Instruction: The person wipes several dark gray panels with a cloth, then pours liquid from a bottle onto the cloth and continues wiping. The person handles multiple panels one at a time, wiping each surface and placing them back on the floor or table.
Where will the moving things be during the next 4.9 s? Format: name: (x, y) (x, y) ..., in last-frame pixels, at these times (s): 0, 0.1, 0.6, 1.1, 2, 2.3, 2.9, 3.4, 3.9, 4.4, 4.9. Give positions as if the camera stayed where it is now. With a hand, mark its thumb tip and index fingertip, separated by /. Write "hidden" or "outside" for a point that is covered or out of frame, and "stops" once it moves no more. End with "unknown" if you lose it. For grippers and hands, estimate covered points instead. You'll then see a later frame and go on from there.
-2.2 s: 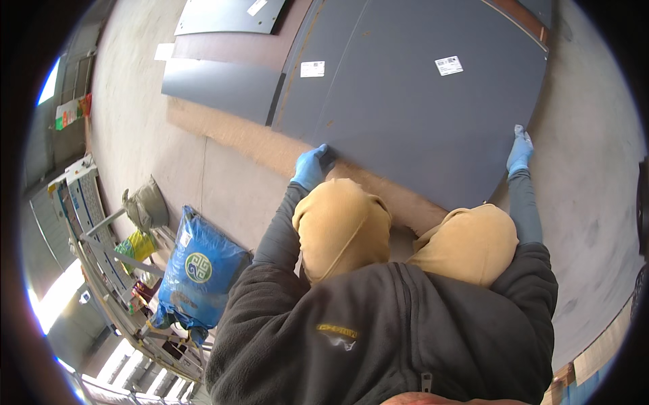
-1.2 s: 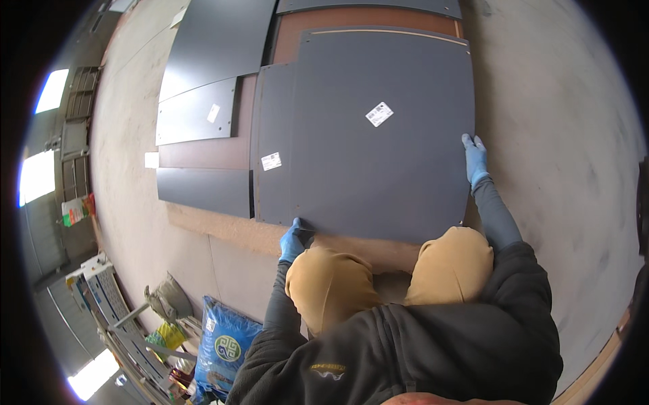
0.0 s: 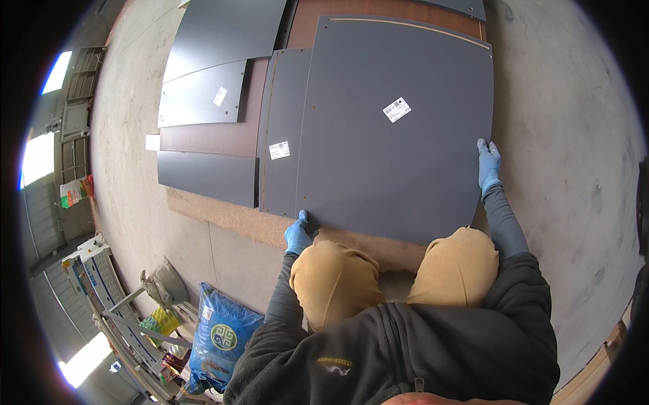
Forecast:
large dark gray grooved panel: (398, 122) (398, 122) (396, 122) (396, 122) (388, 126) (369, 127) (381, 125) (378, 127) (380, 130) (380, 130) (372, 124)
left hand: (315, 225)/(303, 211) (315, 226)/(303, 212) (313, 225)/(300, 211) (299, 211)/(308, 216) (298, 212)/(302, 216) (295, 211)/(300, 214) (287, 209)/(294, 212) stops

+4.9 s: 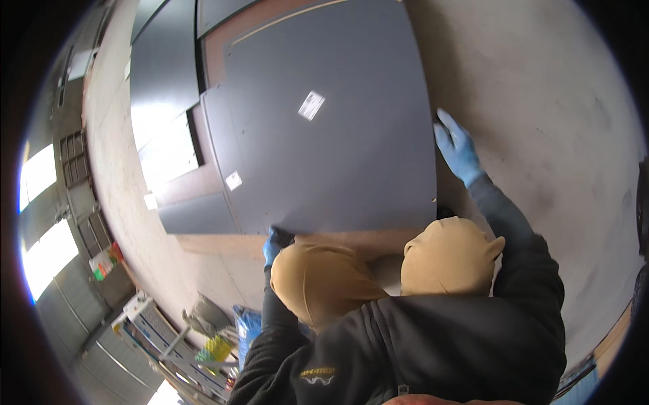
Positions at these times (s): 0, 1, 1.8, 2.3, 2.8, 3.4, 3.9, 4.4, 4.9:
right hand: (436, 128)/(441, 112) (407, 35)/(411, 30) (405, 28)/(410, 24) (408, 25)/(407, 22) (404, 27)/(411, 21) (407, 22)/(407, 21) (337, 33)/(341, 10) (442, 10)/(463, 14) (426, 161)/(436, 139)

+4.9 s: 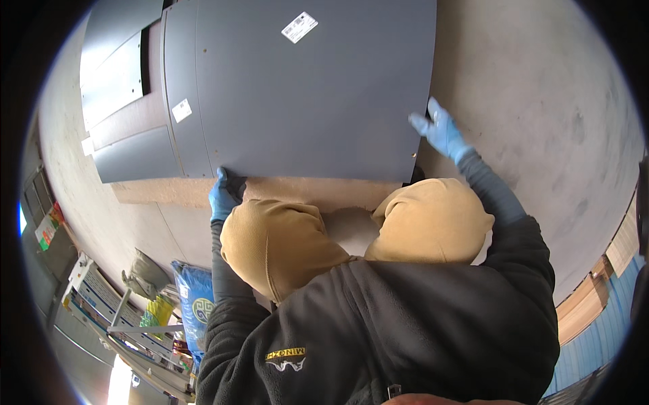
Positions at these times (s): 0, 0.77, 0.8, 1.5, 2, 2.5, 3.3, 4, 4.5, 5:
left hand: (220, 169)/(234, 168) (221, 165)/(234, 165) (221, 164)/(235, 165) (237, 186)/(249, 182) (218, 177)/(229, 170) (221, 162)/(233, 163) (221, 161)/(233, 163) (217, 166)/(230, 167) (197, 165)/(209, 167) (198, 164)/(209, 167)
right hand: (409, 116)/(421, 97) (413, 151)/(409, 139) (412, 150)/(410, 139) (415, 130)/(415, 132) (280, 168)/(274, 142) (245, 169)/(225, 133) stops

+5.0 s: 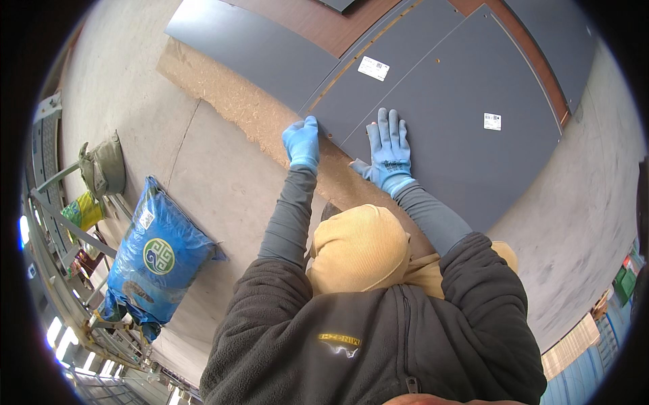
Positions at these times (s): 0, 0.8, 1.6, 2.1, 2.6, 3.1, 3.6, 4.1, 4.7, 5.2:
left hand: (309, 117)/(315, 128) (307, 117)/(311, 126) (406, 284)/(398, 243) (385, 316)/(374, 290) (350, 387)/(324, 360) (181, 397)/(175, 368) (230, 394)/(230, 385) (116, 315)/(123, 313) (58, 233)/(63, 232) unknown
right hand: (353, 162)/(373, 123) (351, 163)/(370, 123) (372, 212)/(369, 184) (438, 278)/(433, 277) (470, 373)/(466, 364) outside/(435, 403) outside/(472, 379) (202, 343)/(239, 336) (45, 119)/(60, 118) (49, 107)/(53, 107)

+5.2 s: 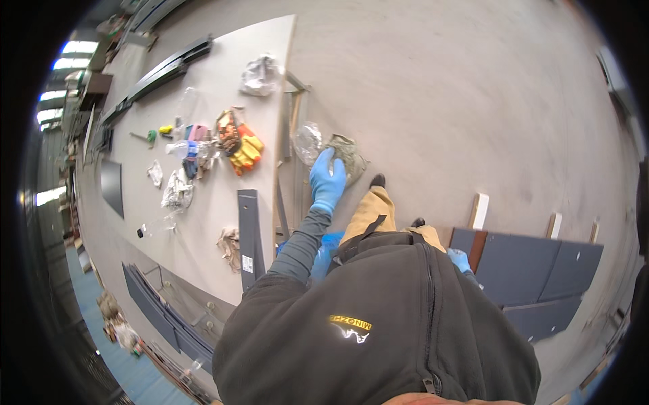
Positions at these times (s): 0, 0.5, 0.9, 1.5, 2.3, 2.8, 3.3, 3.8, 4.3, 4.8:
narrow dark gray panel strip: (249, 238) (249, 238) (249, 238) (254, 245) (241, 325) (254, 328) (254, 346) (265, 357) (252, 358) (268, 355)
beige cloth: (229, 247) (229, 247) (229, 247) (229, 247) (206, 262) (223, 335) (251, 346) (185, 337) (248, 366) (254, 369)
left hand: (337, 161)/(331, 151) (318, 136)/(308, 126) (273, 240)/(244, 244) (257, 259)/(240, 249) (245, 339)/(242, 315) (260, 343)/(259, 324) (261, 357)/(257, 336) (275, 352)/(276, 356) (262, 341)/(265, 360) (257, 385)/(253, 375)
right hand: (446, 252)/(445, 257) (450, 202)/(451, 208) (390, 119)/(391, 118) (225, 244)/(218, 248) (205, 264)/(203, 262) (223, 328)/(221, 328) (235, 348)/(247, 350) (187, 341)/(192, 342) (260, 364)/(246, 366) (260, 363)/(257, 373)

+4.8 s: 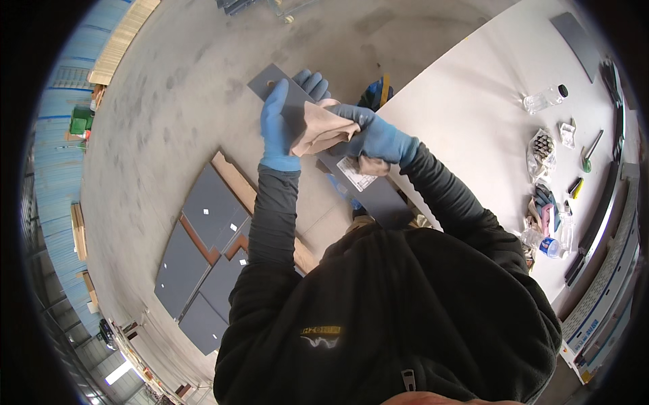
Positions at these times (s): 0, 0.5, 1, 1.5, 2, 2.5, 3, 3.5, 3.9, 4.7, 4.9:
narrow dark gray panel strip: (333, 150) (295, 150) (303, 129) (286, 116) (287, 89) (378, 107) (413, 114) (432, 115) (439, 113) stops
narrow dark gray panel strip: (437, 177) (437, 177) (437, 177) (437, 177) (437, 177) (437, 177) (437, 177) (437, 177) (485, 199) (340, 147) (277, 211)
beige cloth: (327, 130) (363, 207) (330, 155) (331, 114) (414, 112) (426, 181) (488, 196) (493, 208) (501, 218) (313, 178) (311, 116)
left hand: (282, 86)/(302, 80) (236, 97)/(254, 89) (226, 79)/(246, 57) (253, 85)/(258, 83) (237, 58)/(235, 33) (350, 49)/(366, 33) (412, 71)/(394, 72) (436, 102)/(404, 85) (422, 202)/(440, 178) (320, 213)/(301, 198) (294, 245)/(277, 241)
right hand: (333, 154)/(314, 126) (383, 227)/(366, 206) (349, 137)/(328, 135) (354, 162)/(344, 133) (420, 144)/(414, 118) (428, 171)/(404, 158) (482, 200)/(477, 200) (492, 210)/(487, 209) (498, 217)/(495, 216) (323, 200)/(300, 173) (314, 126)/(314, 110)

